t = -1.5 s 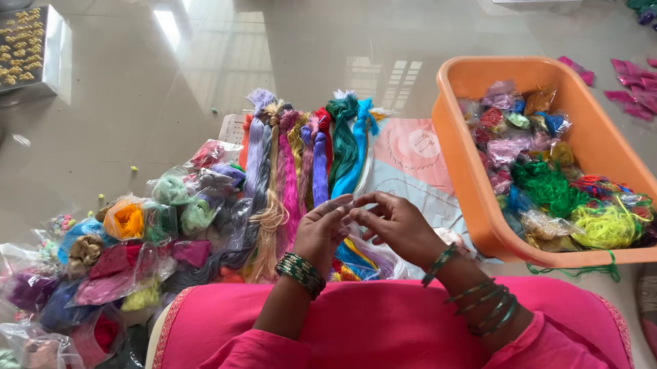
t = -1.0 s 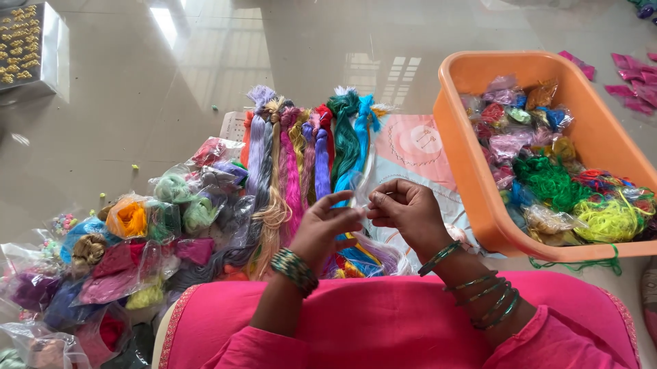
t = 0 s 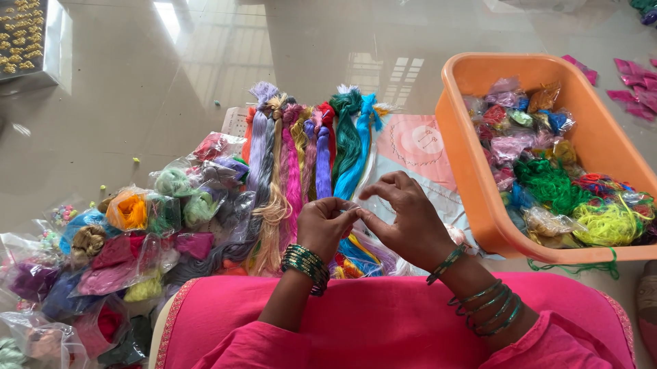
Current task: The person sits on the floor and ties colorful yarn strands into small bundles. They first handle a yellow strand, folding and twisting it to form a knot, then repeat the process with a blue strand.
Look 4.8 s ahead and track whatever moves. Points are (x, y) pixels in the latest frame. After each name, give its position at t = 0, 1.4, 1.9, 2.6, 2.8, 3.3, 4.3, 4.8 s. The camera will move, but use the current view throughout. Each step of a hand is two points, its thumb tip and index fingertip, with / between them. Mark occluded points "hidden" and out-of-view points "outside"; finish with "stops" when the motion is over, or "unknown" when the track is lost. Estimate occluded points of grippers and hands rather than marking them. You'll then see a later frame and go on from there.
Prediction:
small clear plastic bag: (352, 206) (361, 194) (343, 201) (317, 193) (309, 191) (292, 187) hidden hidden
left hand: (358, 208)/(357, 212) (351, 203)/(356, 206) (351, 202)/(335, 190) (321, 196)/(327, 200) (286, 192)/(299, 191) (285, 181)/(284, 176) (323, 196)/(323, 197) (321, 192)/(322, 194)
right hand: (360, 216)/(365, 198) (379, 190)/(374, 193) (363, 223)/(352, 186) (366, 197)/(360, 184) (450, 153)/(446, 149) (426, 175)/(421, 176) (356, 124)/(363, 112) (425, 133)/(424, 133)

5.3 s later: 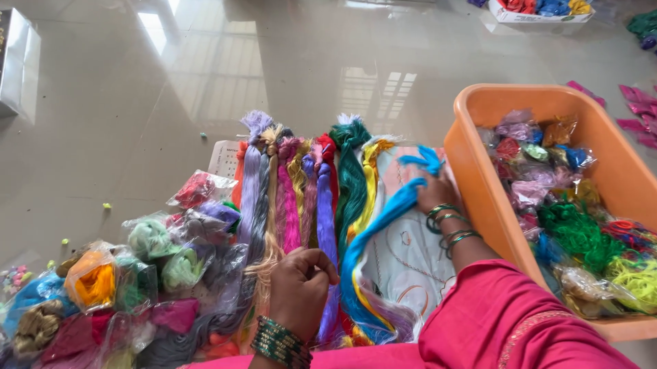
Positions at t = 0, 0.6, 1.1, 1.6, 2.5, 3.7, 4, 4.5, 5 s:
bright blue thread skein: (372, 228) (379, 247) (448, 271) (471, 304) stops
golden orange thread skein: (362, 217) (362, 217) (362, 217) (362, 217) (355, 244) (366, 255) hidden outside outside
left hand: (321, 274)/(331, 277) (318, 276)/(330, 280) (320, 283)/(331, 287) (325, 284)/(333, 289) (330, 287)/(336, 289) (314, 263)/(325, 266) (372, 288)/(343, 242) (346, 291)/(344, 243) (362, 291)/(360, 247)
right hand: (422, 187)/(424, 171) (402, 218)/(391, 215) (415, 277)/(395, 273) (426, 277)/(411, 289) (388, 186)/(391, 172) (432, 151)/(415, 135) (381, 287)/(345, 266) (355, 313)/(352, 279) (392, 270)/(375, 267)

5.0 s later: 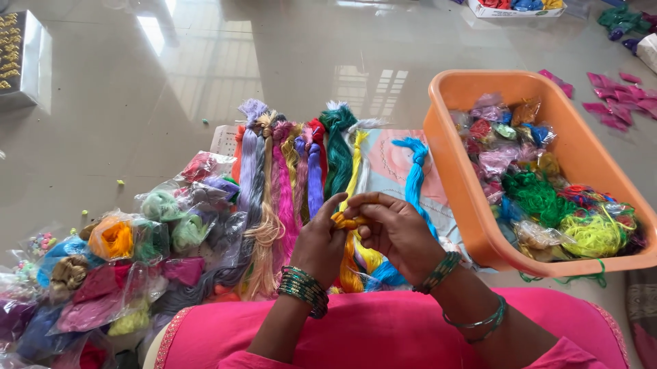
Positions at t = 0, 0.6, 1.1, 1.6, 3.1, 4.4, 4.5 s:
golden orange thread skein: (348, 256) (350, 259) (353, 231) (391, 201) (410, 219) (405, 248) (408, 252)
left hand: (345, 226)/(343, 192) (343, 222)/(335, 187) (345, 230)/(350, 213) (339, 224)/(345, 217) (278, 218)/(284, 211) outside outside
right hand: (367, 206)/(354, 204) (349, 231)/(344, 219) (400, 201)/(396, 209) (537, 116)/(527, 134) (413, 186)/(411, 174) (407, 190)/(416, 181) (409, 189)/(415, 182)

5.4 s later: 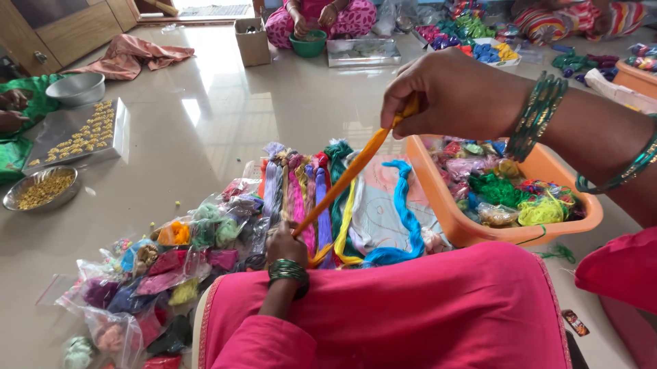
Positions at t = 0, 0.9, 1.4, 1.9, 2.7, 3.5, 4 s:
golden orange thread skein: (328, 198) (370, 174) (451, 198) (447, 267) (382, 211) (381, 228) (402, 242)
left hand: (298, 226)/(288, 218) (316, 230)/(315, 235) (330, 236)/(332, 243) (336, 244)/(341, 250) (342, 233)/(344, 247) (299, 200)/(302, 214) (288, 199)/(291, 209)
right hand: (398, 134)/(388, 123) (464, 84)/(453, 81) unknown

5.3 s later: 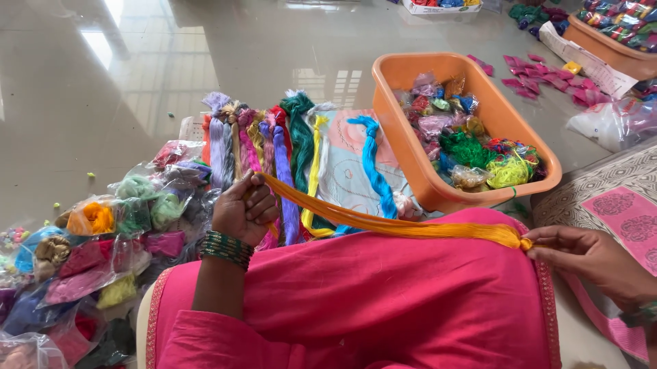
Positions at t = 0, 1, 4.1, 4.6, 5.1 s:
golden orange thread skein: (385, 225) (358, 186) (399, 194) (371, 203) (362, 162)
left hand: (248, 171)/(254, 181) (270, 206)/(244, 184) (263, 178)/(270, 195) (314, 209)/(301, 174) (339, 188)/(347, 190)
right hand: (538, 249)/(527, 240) (484, 45)/(468, 36) (546, 223)/(548, 210) (462, 136)/(439, 114) (474, 111)/(444, 89)

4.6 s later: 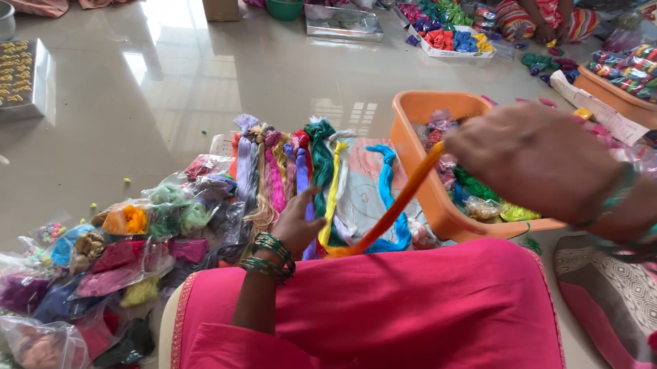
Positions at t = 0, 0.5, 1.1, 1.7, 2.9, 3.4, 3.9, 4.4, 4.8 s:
golden orange thread skein: (390, 215) (382, 180) (382, 190) (373, 181) (327, 203) (326, 191) (332, 194) (325, 197) (325, 198)
left hand: (332, 222)/(322, 188) (357, 203)/(364, 205) (310, 214)/(306, 235) (272, 190)/(275, 202) (325, 195)/(342, 199) (323, 188)/(336, 193) (328, 191)/(334, 197) (323, 200)/(324, 203) (319, 201)/(312, 201)
right hand: (475, 162)/(456, 142) (485, 141)/(459, 121) (534, 158)/(509, 139) (520, 189)/(494, 172) (351, 177)/(345, 172) (342, 192)/(340, 184) (350, 184)/(348, 178) (344, 194)/(341, 193) (335, 211)/(328, 201)

